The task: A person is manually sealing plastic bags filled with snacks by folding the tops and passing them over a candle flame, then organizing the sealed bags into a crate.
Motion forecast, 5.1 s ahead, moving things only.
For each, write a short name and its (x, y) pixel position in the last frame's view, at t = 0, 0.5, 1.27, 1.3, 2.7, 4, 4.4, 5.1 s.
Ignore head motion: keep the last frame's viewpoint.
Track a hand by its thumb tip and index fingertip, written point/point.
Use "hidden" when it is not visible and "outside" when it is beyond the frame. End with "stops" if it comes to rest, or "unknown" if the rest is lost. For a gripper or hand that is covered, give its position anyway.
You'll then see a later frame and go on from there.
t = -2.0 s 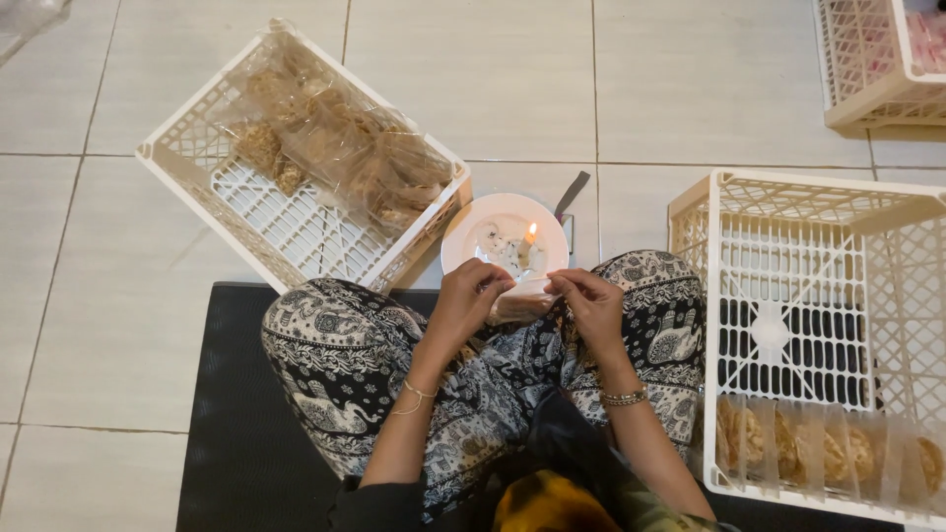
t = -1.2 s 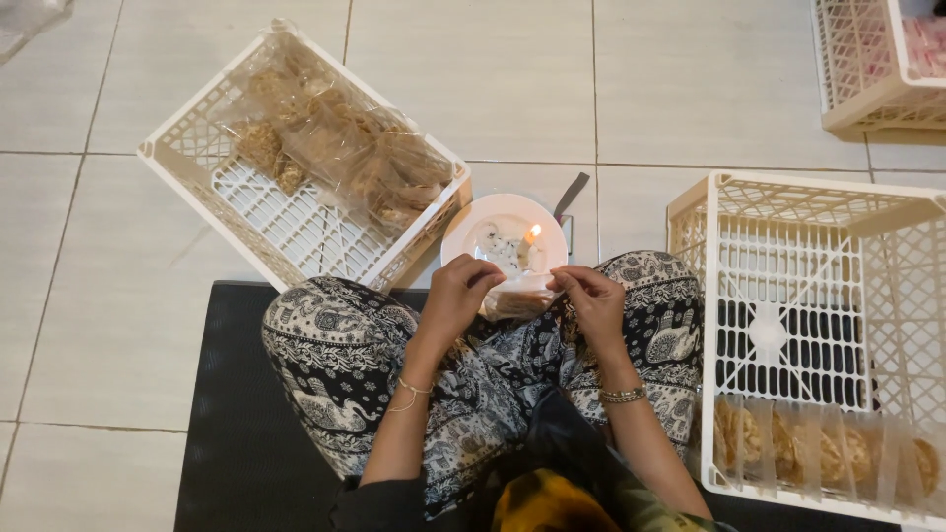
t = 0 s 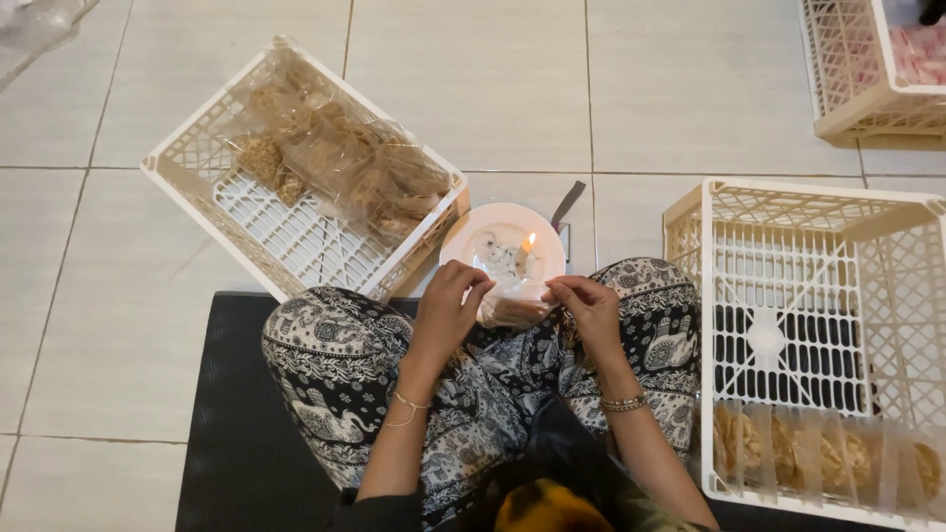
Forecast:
clear plastic bag of round snacks: (514, 309) (533, 312) (539, 309) (539, 310) (532, 307) stops
left hand: (494, 284)/(486, 284) (530, 283)/(521, 278) (533, 291)/(526, 302) (532, 291)/(526, 304) (523, 288)/(522, 294) stops
right hand: (552, 283)/(548, 281) (548, 286)/(545, 284) (549, 288)/(547, 280) (548, 289)/(547, 277) (546, 284)/(539, 279) (572, 266)/(550, 266) (536, 286)/(533, 278) (545, 279)/(542, 277)

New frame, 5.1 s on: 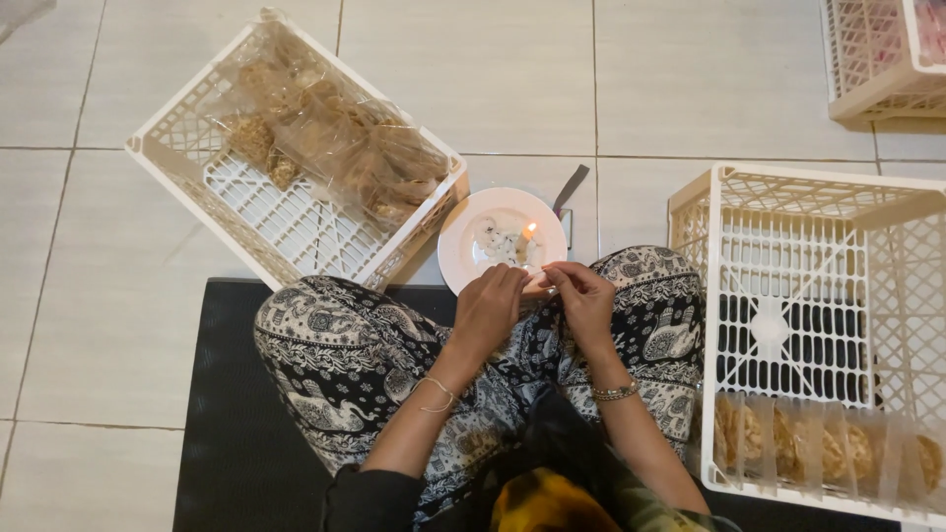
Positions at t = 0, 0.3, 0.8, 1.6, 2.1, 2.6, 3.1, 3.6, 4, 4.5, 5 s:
left hand: (529, 278)/(521, 282) (526, 277)/(517, 283) (521, 272)/(512, 284) (508, 269)/(506, 281) (501, 264)/(497, 277) (481, 254)/(479, 270) (532, 276)/(525, 282) (528, 275)/(524, 285) (534, 281)/(529, 285) (539, 281)/(532, 287) (536, 276)/(531, 278)
right hand: (547, 269)/(545, 268) (551, 266)/(548, 264) (560, 262)/(558, 261) (569, 259)/(565, 257) (569, 258)/(565, 257) (571, 259)/(565, 258) (535, 272)/(534, 269) (546, 272)/(539, 274) (544, 272)/(537, 274) (547, 273)/(543, 275) (540, 280)/(533, 283)

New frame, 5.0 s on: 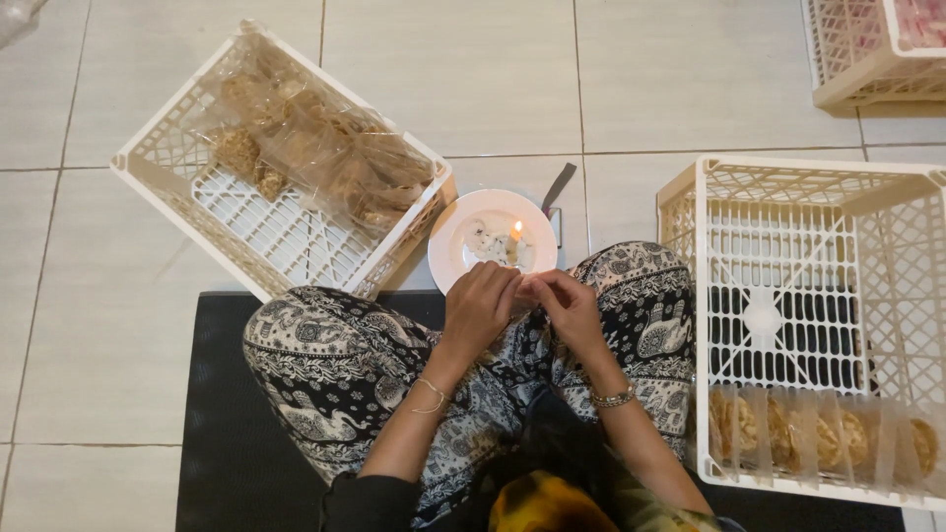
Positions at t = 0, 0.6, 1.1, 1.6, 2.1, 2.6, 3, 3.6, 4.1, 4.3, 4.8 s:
clear plastic bag of round snacks: (525, 297) (516, 314) (512, 309) (508, 316) (508, 315) (508, 314) (510, 313) (515, 312) stops
left hand: (522, 276)/(518, 278) (467, 257)/(463, 247) (464, 265)/(470, 266) (459, 272)/(465, 277) (458, 271)/(466, 277) (458, 269)/(466, 275) (459, 269)/(466, 274) (467, 265)/(473, 270) (471, 264)/(478, 270) stops
right hand: (527, 279)/(520, 282) (548, 260)/(541, 273) (535, 261)/(527, 273) (529, 261)/(523, 267) (528, 257)/(522, 263) (528, 256)/(522, 263) (529, 257)/(523, 263) (538, 255)/(529, 263) (543, 255)/(534, 264) (543, 254)/(534, 264) (550, 258)/(541, 264)

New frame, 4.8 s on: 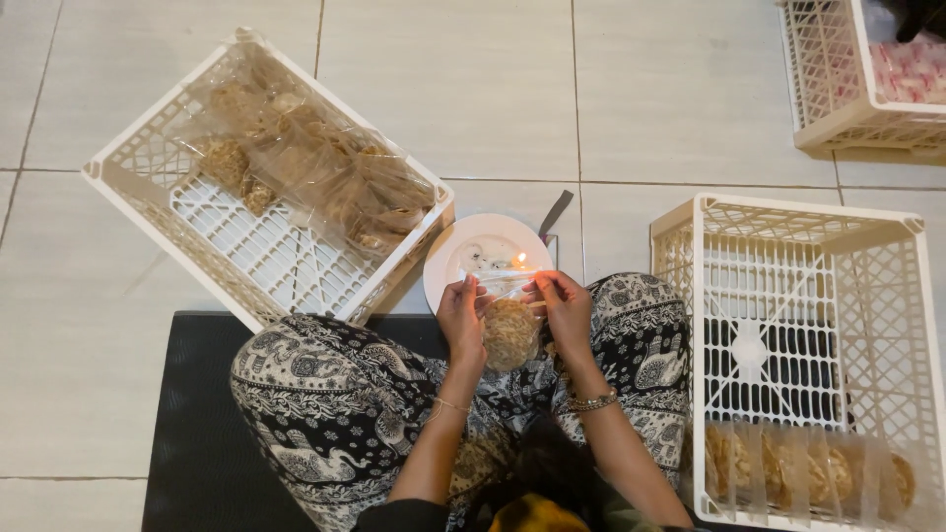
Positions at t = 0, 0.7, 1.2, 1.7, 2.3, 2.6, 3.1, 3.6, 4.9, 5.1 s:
left hand: (470, 276)/(474, 283) (473, 281)/(478, 286) (478, 286)/(483, 289) (478, 286)/(483, 290) (478, 285)/(483, 289) (481, 282)/(485, 287) (489, 283)/(494, 285) (479, 280)/(481, 282) (461, 266)/(465, 271) (460, 265)/(465, 270)

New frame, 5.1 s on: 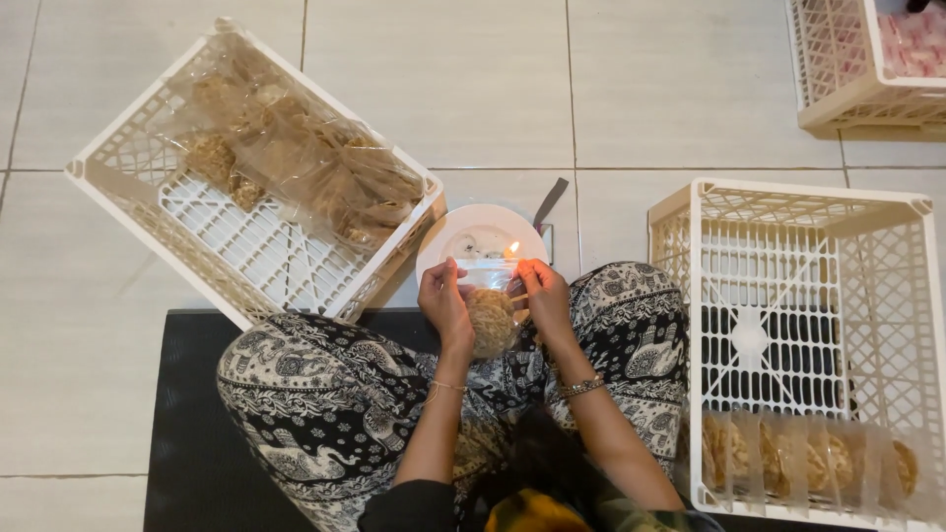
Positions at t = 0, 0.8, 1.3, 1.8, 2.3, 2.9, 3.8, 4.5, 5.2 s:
left hand: (448, 260)/(453, 265) (450, 258)/(453, 263) (450, 257)/(453, 263) (455, 258)/(458, 263) (459, 256)/(463, 262) (463, 262)/(468, 269) stops
right hand: (524, 261)/(515, 278) (523, 259)/(514, 276) (525, 258)/(514, 275) (530, 261)/(519, 278) (532, 264)/(520, 278) (541, 269)/(526, 273) (534, 271)/(528, 276) (540, 265)/(529, 269) (546, 263)/(533, 277)

